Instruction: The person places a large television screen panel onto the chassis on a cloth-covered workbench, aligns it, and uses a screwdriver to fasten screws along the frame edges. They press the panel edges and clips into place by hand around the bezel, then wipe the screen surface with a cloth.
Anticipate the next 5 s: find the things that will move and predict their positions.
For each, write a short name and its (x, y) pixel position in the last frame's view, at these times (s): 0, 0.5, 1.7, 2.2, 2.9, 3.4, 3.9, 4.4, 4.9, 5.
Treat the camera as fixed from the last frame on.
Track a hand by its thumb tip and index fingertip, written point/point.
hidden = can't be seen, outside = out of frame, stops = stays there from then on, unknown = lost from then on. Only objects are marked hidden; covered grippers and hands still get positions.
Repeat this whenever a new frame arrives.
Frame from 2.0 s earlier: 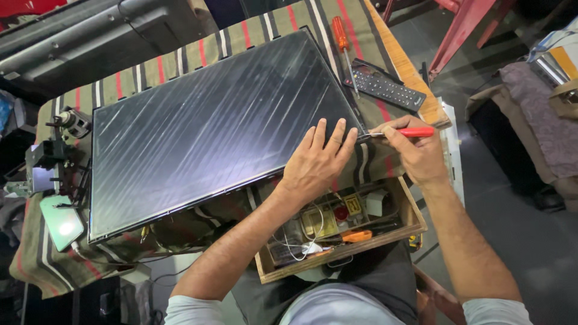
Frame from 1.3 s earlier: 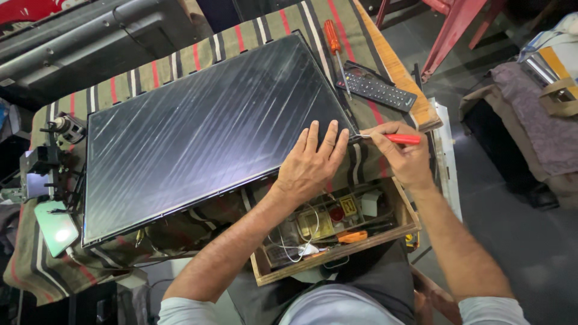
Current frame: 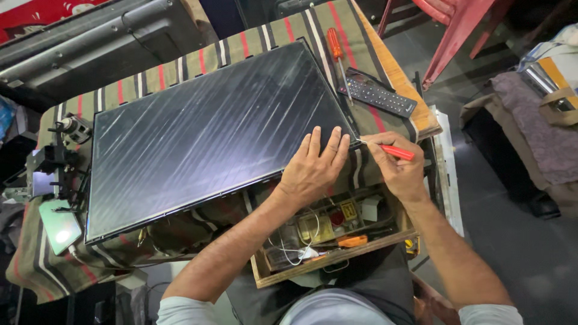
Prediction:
television screen panel: (215, 142) (215, 142) (218, 140) (218, 139) (220, 141) (219, 138) (232, 134) (239, 133) stops
red-handled tool: (389, 149) (393, 148) (394, 145) (394, 144) (399, 137) (392, 127) (388, 145) (390, 149) stops
left hand: (335, 163)/(344, 134) (335, 162)/(344, 135) (336, 161)/(345, 135) (336, 161)/(345, 135) (343, 161)/(346, 137) (353, 137)/(346, 128) (358, 138)/(350, 133) stops
right hand: (372, 144)/(368, 141) (375, 144)/(369, 143) (377, 143)/(371, 141) (377, 141)/(372, 139) (386, 133)/(378, 135) (381, 121)/(371, 117) (374, 139)/(362, 134) (373, 141)/(363, 137) (375, 142)/(364, 139) (378, 143)/(366, 142)

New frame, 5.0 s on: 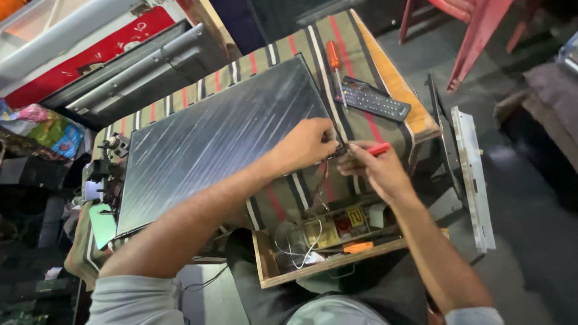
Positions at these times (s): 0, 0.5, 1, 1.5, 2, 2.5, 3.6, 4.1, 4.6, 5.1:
television screen panel: (228, 144) (203, 147) (213, 151) (205, 151) (190, 151) (190, 152) (180, 154) (182, 153) stops
red-handled tool: (371, 151) (342, 105) hidden hidden hidden hidden hidden hidden hidden hidden
left hand: (335, 144)/(328, 138) (258, 174)/(250, 157) (100, 182)/(96, 180) (91, 150)/(103, 147) (104, 140)/(113, 136) stops
right hand: (355, 147)/(346, 147) (338, 118)/(349, 108) (309, 89)/(321, 87) (152, 136)/(158, 131) (103, 137)/(109, 134) (111, 141)/(113, 137) (103, 150)/(111, 141) (100, 141)/(99, 140) (105, 145)/(107, 140) (106, 144)/(109, 138)

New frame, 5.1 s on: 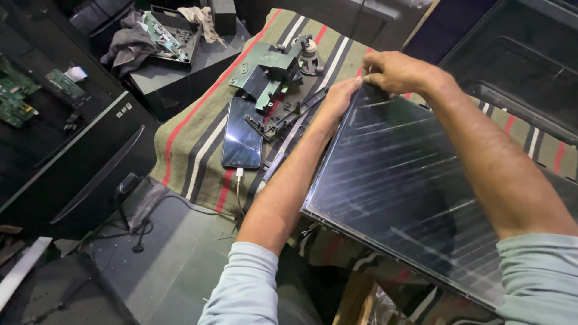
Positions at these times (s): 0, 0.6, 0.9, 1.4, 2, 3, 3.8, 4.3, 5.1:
television screen panel: (456, 197) (453, 197) (456, 198) (460, 200) (454, 238) (438, 240) (439, 232) (442, 215) (429, 223)
left hand: (363, 73)/(374, 76) (361, 72)/(372, 79) (361, 72)/(373, 80) (358, 74)/(369, 79) (279, 176)/(305, 156) (280, 180)/(312, 164) (287, 216)/(306, 202) (293, 217)/(306, 196) (291, 221)/(301, 200)
right hand: (364, 79)/(365, 71) (353, 65)/(364, 70) (353, 65)/(364, 72) (352, 142)/(354, 137) (307, 219)/(317, 214) (297, 228)/(309, 221) (302, 208)/(327, 150) (338, 203)/(350, 172) (299, 222)/(311, 216)

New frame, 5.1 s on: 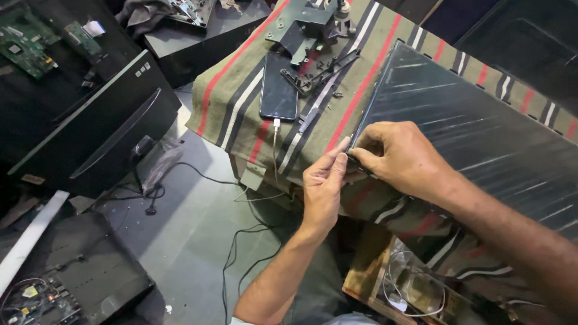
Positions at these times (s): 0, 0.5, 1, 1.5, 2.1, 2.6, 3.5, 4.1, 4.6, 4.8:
television screen panel: (483, 149) (480, 159) (492, 178) (499, 169) (523, 166) (527, 173) (483, 170) stops
left hand: (342, 156)/(350, 139) (341, 158)/(348, 143) (341, 170)/(349, 156) (385, 101)/(395, 112) (402, 145)/(413, 142) (398, 164)/(400, 149) (373, 183)/(378, 168) stops
right hand: (355, 153)/(364, 149) (349, 160)/(358, 156) (358, 174)/(367, 171) outside outside (521, 199)/(523, 197) (405, 251)/(407, 240) (403, 258)/(408, 249) (412, 255)/(410, 243) (410, 254)/(409, 242)

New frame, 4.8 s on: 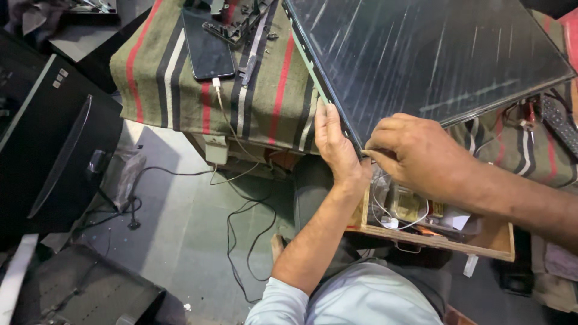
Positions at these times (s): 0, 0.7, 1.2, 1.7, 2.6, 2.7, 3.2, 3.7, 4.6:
television screen panel: (423, 50) (428, 53) (495, 56) (525, 71) (482, 80) (481, 80) (482, 83) (476, 87) (476, 86)
left hand: (328, 107)/(331, 89) (327, 108)/(327, 91) (332, 102)/(345, 91) (338, 104)/(357, 96) (335, 107)/(335, 102) (335, 107)/(335, 105) (336, 108)/(338, 107) (334, 111)/(336, 105) (336, 110)/(342, 109)
right hand: (376, 160)/(373, 149) (368, 167)/(372, 158) (389, 162)/(383, 152) (404, 165)/(399, 160) (385, 168)/(382, 164) (384, 170)/(382, 166) (386, 178)/(388, 174) (383, 172)/(377, 163) (378, 184)/(383, 176)

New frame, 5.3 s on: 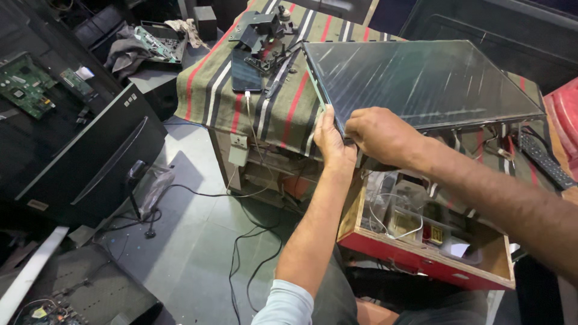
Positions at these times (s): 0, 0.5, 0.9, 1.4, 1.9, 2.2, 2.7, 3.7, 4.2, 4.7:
television screen panel: (415, 83) (418, 82) (413, 84) (409, 84) (406, 84) (408, 84) (407, 85) (456, 84) (461, 86) (462, 87)
left hand: (327, 105)/(331, 107) (328, 104)/(333, 108) (326, 105)/(330, 106) (324, 111)/(329, 106) (325, 112)/(330, 108) (326, 111)/(330, 109) (325, 111)/(328, 106) (346, 134)/(347, 131) (348, 134)/(353, 133) (357, 142)/(359, 138)
right hand: (355, 138)/(351, 137) (355, 145)/(356, 140) (356, 137)/(353, 133) (361, 140)/(356, 139) (352, 143)/(354, 141) (354, 144)/(356, 141) (353, 137)/(356, 135) (363, 147)/(353, 135) (371, 139)/(358, 142) (372, 144)/(360, 145)

